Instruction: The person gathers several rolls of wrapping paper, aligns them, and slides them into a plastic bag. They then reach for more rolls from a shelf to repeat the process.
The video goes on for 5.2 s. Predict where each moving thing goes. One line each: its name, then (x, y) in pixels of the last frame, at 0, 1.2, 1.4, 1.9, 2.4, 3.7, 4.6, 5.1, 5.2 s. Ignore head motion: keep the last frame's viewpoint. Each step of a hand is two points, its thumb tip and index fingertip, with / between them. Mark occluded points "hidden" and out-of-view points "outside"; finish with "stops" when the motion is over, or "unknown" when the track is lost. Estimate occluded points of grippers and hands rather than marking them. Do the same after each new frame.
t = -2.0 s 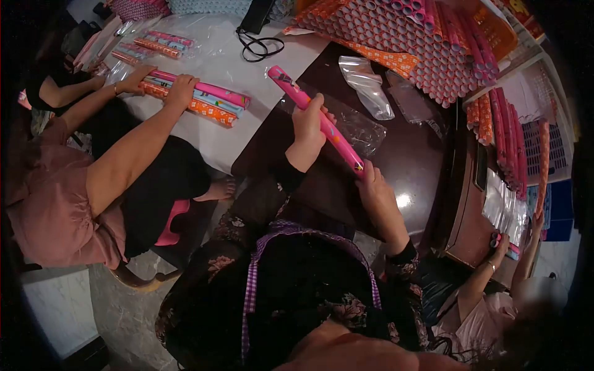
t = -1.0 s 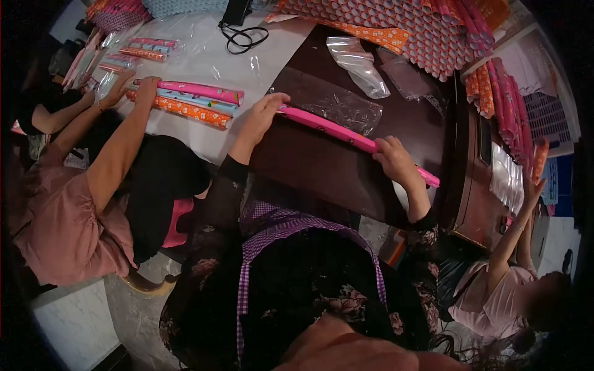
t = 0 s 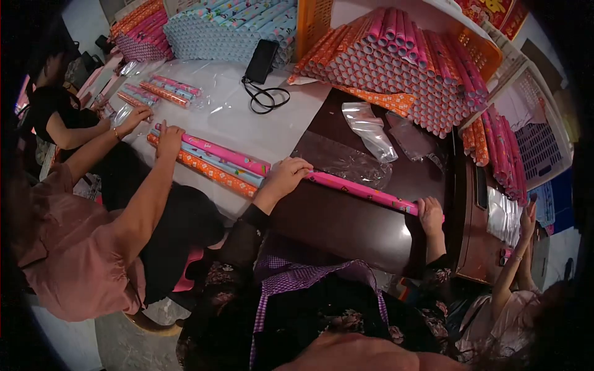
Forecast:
pink wrapping paper roll: (368, 194) (391, 179) (388, 177) (332, 181) (326, 177) (359, 189) (374, 195) stops
light blue wrapping paper roll: hidden hidden hidden (272, 12) (272, 18) (346, 89) (362, 208) (368, 207) (368, 207)
left hand: (306, 170)/(309, 167) (307, 171)/(308, 165) (306, 171)/(307, 166) (307, 178)/(311, 172) (307, 175)/(310, 168) (306, 171)/(308, 167) (306, 168)/(310, 165) (307, 187)/(314, 166) (307, 188)/(314, 167)
right hand: (419, 200)/(422, 202) (251, 26)/(253, 24) (253, 27)/(255, 26) (266, 35)/(267, 35) (274, 20)/(282, 30) (393, 175)/(386, 170) (429, 245)/(427, 235) (431, 240)/(429, 229) (431, 239)/(428, 227)

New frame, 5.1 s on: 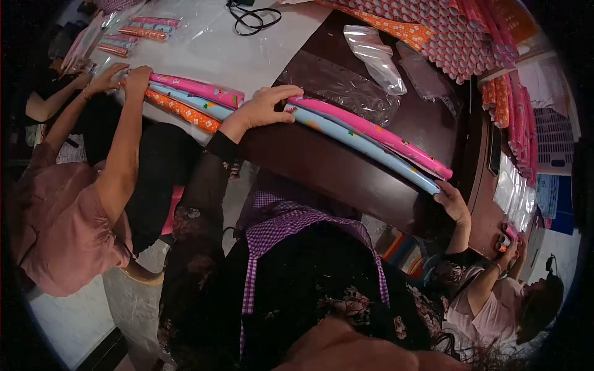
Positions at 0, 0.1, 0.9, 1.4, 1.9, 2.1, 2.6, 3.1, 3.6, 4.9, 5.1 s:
light blue wrapping paper roll: (366, 147) (365, 147) (370, 144) (371, 142) (373, 144) (375, 147) (380, 149) (374, 146) (379, 146) stops
right hand: (435, 197)/(434, 183) (435, 196)/(434, 182) (394, 171)/(407, 143) (377, 154)/(389, 126) (377, 157)/(389, 129) (385, 148)/(397, 121) (479, 37)/(482, 38) (488, 30)/(490, 30) (486, 27)/(483, 26) (484, 42)/(484, 39) (476, 36)/(478, 36)

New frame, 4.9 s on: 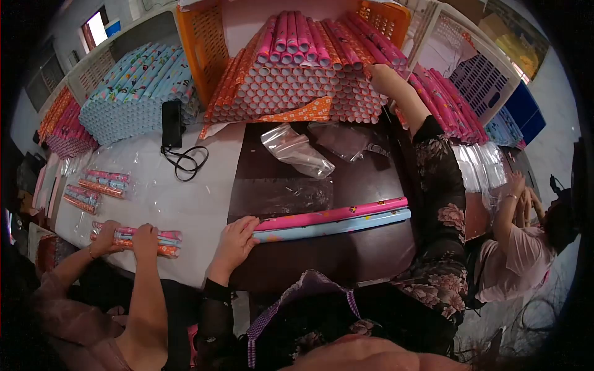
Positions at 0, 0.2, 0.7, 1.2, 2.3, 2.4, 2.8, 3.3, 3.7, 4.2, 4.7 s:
light blue wrapping paper roll: (334, 227) (335, 228) (332, 229) (333, 229) (329, 229) (329, 229) (329, 228) (330, 228) (329, 227) (334, 227) (345, 223)
orange patterned wrapping paper roll: (355, 48) (354, 44) (352, 41) (389, 89) (331, 250) (332, 248) (324, 246) (323, 244) (320, 243) (328, 241) (313, 242)
left hand: (258, 239)/(257, 221) (258, 240)/(257, 221) (258, 240)/(256, 220) (256, 240)/(256, 222) (259, 238)/(259, 218) (259, 237)/(260, 218) (258, 238)/(260, 219) (257, 236)/(261, 220) (257, 238)/(262, 220) (268, 252)/(264, 222) (263, 248)/(262, 220)
right hand: (372, 75)/(370, 72) (362, 76)/(365, 74) (366, 68)/(369, 68) (420, 148)/(408, 147) (414, 255)/(403, 241) (413, 252)/(403, 238) (405, 235)/(393, 222) (403, 232)/(394, 220) (400, 227)/(394, 217) (402, 225)/(399, 215) (312, 252)/(301, 220)

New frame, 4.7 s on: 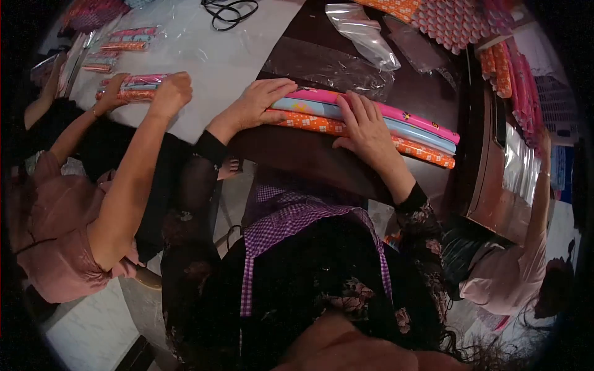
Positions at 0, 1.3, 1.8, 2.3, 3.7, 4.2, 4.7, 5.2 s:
pink wrapping paper roll: (387, 111) (374, 110) (375, 109) (392, 115) (390, 115) (390, 117) (384, 113) (394, 105)
orange patterned wrapping paper roll: (345, 129) (327, 125) (391, 141) (391, 141) (382, 140) (386, 142) (384, 139) (397, 131)
long clear plastic bag: (330, 69) (330, 69) (330, 69) (330, 69) (330, 69) (312, 61) (234, 65) (222, 65)
left hand: (285, 116)/(294, 84) (239, 79)/(271, 62) (272, 106)/(264, 95) (325, 86)/(322, 76) (306, 87)/(304, 76) (384, 90)/(373, 82) (288, 72)/(284, 71) (282, 83)/(280, 84)
right hand: (339, 141)/(342, 98) (320, 133)/(319, 89) (321, 131)/(321, 89) (322, 131)/(323, 92) (308, 131)/(312, 96) (310, 132)/(298, 105) (316, 122)/(310, 91) (327, 104)/(325, 70)

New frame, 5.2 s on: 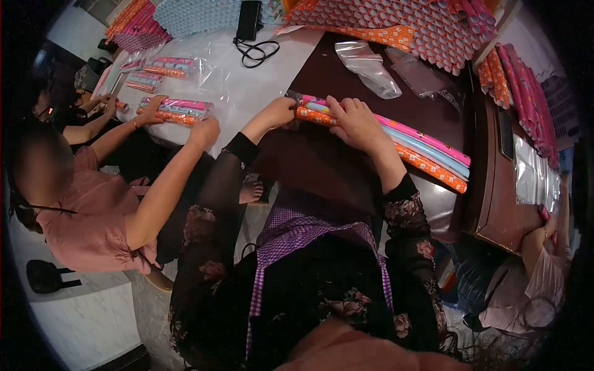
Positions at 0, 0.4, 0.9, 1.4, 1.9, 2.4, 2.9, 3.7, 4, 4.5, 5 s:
long clear plastic bag: (248, 96) (251, 98) (254, 96) (258, 95) (255, 100) (255, 99) (256, 98) (255, 99) (258, 99) (266, 103) (266, 103)
left hand: (298, 113)/(297, 114) (298, 107)/(295, 109) (300, 113)/(296, 109) (306, 109)/(303, 107) (304, 116)/(303, 113) (306, 116)/(305, 111) (303, 111)/(307, 100) (298, 125)/(292, 102) (303, 120)/(296, 117) (314, 126)/(311, 123) (302, 125)/(308, 98)

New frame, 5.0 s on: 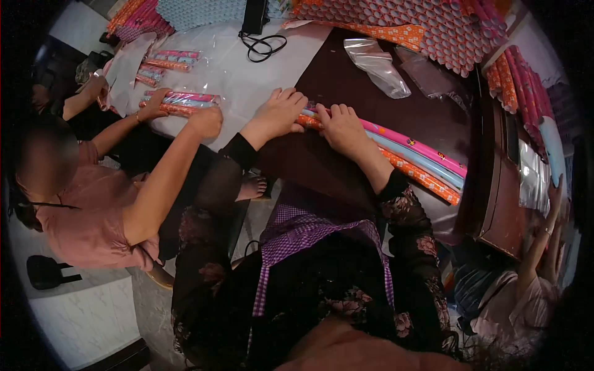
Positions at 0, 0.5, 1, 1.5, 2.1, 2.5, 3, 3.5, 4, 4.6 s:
pink wrapping paper roll: (390, 134) (388, 132) (367, 132) (369, 130) (377, 139) (380, 141) (385, 140) (389, 144) (389, 144) (375, 135)
light blue wrapping paper roll: (387, 145) (394, 146) (361, 139) (364, 138) (373, 146) (375, 148) (379, 147) (383, 152) (384, 153) (371, 143)
orange patterned wrapping paper roll: (385, 155) (337, 138) (356, 147) (358, 147) (366, 155) (369, 159) (373, 158) (376, 161) (377, 163) (365, 152)
long clear plastic bag: (265, 100) (270, 105) (285, 108) (311, 119) (354, 142) (353, 136) (354, 136) (359, 137) (363, 140) (350, 130)
left hand: (299, 124)/(305, 98) (304, 135)/(308, 107) (313, 141)/(318, 111) (318, 145)/(322, 109) (348, 161)/(360, 118) (327, 154)/(328, 117) (318, 136)/(318, 115) (263, 106)/(266, 103) (318, 141)/(329, 103) (330, 147)/(340, 110)
right hand: (324, 128)/(321, 105) (338, 144)/(336, 109) (407, 181)/(408, 143) (395, 170)/(395, 133) (398, 180)/(400, 142) (402, 183)/(408, 149) (402, 183)/(409, 150) (405, 186)/(410, 151) (406, 184)/(409, 151) (392, 174)/(396, 138)

